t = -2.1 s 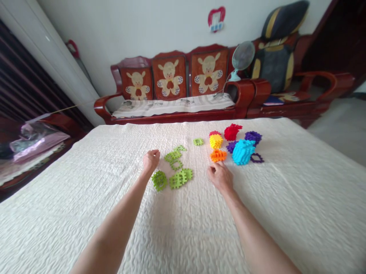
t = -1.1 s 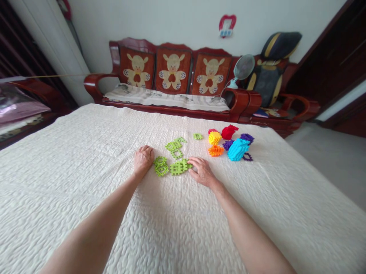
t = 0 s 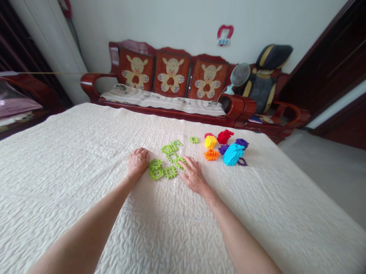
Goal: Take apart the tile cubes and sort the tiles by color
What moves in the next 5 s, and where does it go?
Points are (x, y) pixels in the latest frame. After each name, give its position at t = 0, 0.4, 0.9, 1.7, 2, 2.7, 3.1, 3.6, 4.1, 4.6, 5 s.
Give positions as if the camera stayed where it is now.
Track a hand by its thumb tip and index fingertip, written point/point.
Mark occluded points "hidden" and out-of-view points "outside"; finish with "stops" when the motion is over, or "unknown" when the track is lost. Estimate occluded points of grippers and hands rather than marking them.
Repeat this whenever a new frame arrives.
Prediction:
green lattice square tile: (180, 163) (181, 169) (183, 168) (184, 168) (187, 166) (188, 165) (187, 165) (191, 161) (191, 137) stops
green round-hole square tile: (173, 158) (175, 165) stops
left hand: (147, 154)/(149, 155) (147, 154)/(149, 155) (147, 154)/(148, 155) (147, 154)/(149, 154) (147, 154)/(148, 154) (149, 144)/(152, 144) stops
right hand: (182, 174)/(177, 164) (181, 174)/(179, 171) (183, 174)/(182, 170) (183, 172)/(182, 163) (189, 170)/(188, 159) (186, 169)/(190, 161) (183, 169)/(189, 158) (188, 164)/(192, 158) (189, 139)/(193, 136) (191, 140)/(195, 138) (190, 141)/(195, 137)

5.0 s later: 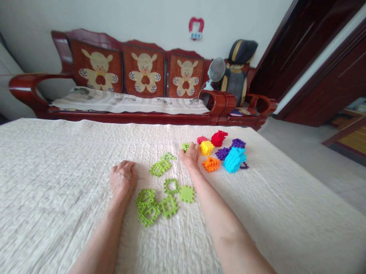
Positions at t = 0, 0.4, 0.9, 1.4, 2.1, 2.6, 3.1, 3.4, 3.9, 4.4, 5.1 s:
green patterned square tile: (164, 165) (164, 165) (165, 165) (177, 160) (178, 161) (179, 160) (186, 145) stops
right hand: (183, 150)/(188, 144) (181, 152)/(184, 143) (162, 172)/(165, 161) (182, 165)/(178, 155) (174, 164)/(181, 155) (178, 165)/(182, 154) (184, 148)/(189, 139) (182, 149)/(188, 141) (185, 146)/(187, 142) (184, 147)/(188, 143) (159, 179)/(155, 168)

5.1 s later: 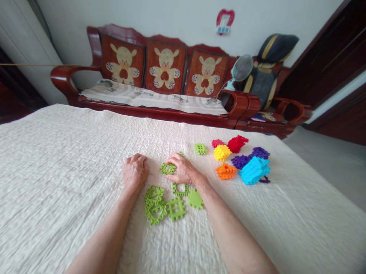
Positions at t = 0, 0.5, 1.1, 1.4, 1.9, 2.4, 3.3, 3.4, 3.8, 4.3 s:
green slotted square tile: (168, 168) (168, 164) (168, 167) (166, 169) (197, 144) (200, 147) (198, 147) stops
right hand: (168, 177)/(165, 166) (173, 157)/(172, 163) (163, 174)/(171, 164) (165, 176)/(169, 165) (194, 146)/(199, 142) (198, 147)/(202, 144) (195, 149)/(200, 142) (196, 149)/(201, 142) (196, 150)/(201, 143) (193, 154)/(192, 148)

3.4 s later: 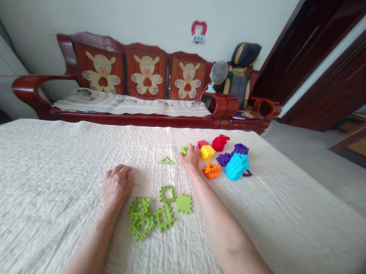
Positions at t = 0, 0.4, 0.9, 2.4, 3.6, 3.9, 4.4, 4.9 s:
green round-hole square tile: (168, 194) (168, 194) (168, 194) (191, 184) (190, 174) (186, 145) (186, 148) hidden
left hand: (127, 171)/(131, 170) (127, 172)/(131, 170) (127, 171)/(131, 169) (118, 192)/(124, 185) (132, 163)/(135, 161) stops
right hand: (182, 152)/(186, 145) (183, 153)/(186, 145) (178, 158)/(176, 152) (190, 188)/(192, 177) (190, 181)/(192, 171) (184, 148)/(187, 144) (182, 151)/(190, 144) (182, 153)/(189, 143)

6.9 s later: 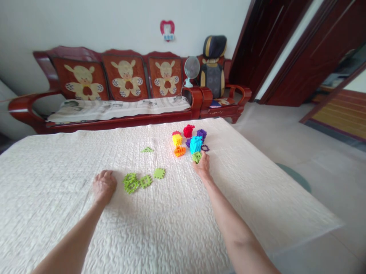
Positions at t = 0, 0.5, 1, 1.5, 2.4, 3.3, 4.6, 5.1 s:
green window square tile: (146, 181) (146, 181) (143, 184) (156, 177) (175, 177) (176, 175) (197, 155) (198, 157)
left hand: (112, 175)/(113, 172) (112, 183)/(115, 180) stops
right hand: (195, 162)/(201, 151) (185, 168)/(188, 157) (146, 188)/(142, 180) (163, 180)/(155, 177) (174, 180)/(174, 173) (175, 180)/(177, 173) (194, 157)/(199, 150) (192, 156)/(197, 150)

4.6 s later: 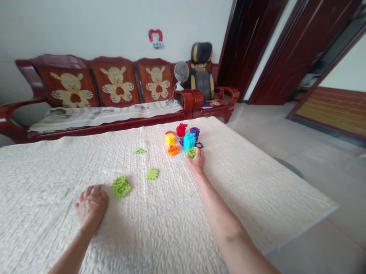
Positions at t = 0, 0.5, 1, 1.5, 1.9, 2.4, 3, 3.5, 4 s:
green open frame tile: (120, 183) (120, 183) (120, 183) (120, 184) (139, 170) (143, 162) (143, 162) (142, 162) (145, 161)
green heart-cutout tile: (122, 190) (122, 190) (122, 190) (122, 190) (146, 173) (150, 169) (150, 172) stops
left hand: (100, 190)/(102, 186) (101, 191)/(102, 187) (99, 191)/(104, 187) (113, 198)/(119, 180) (137, 179)/(138, 169) (143, 175)/(143, 168) (141, 170)/(144, 170) (140, 166)/(143, 164) (140, 159)/(142, 159)
right hand: (188, 155)/(193, 148) (186, 154)/(190, 146) (168, 168)/(163, 165) stops

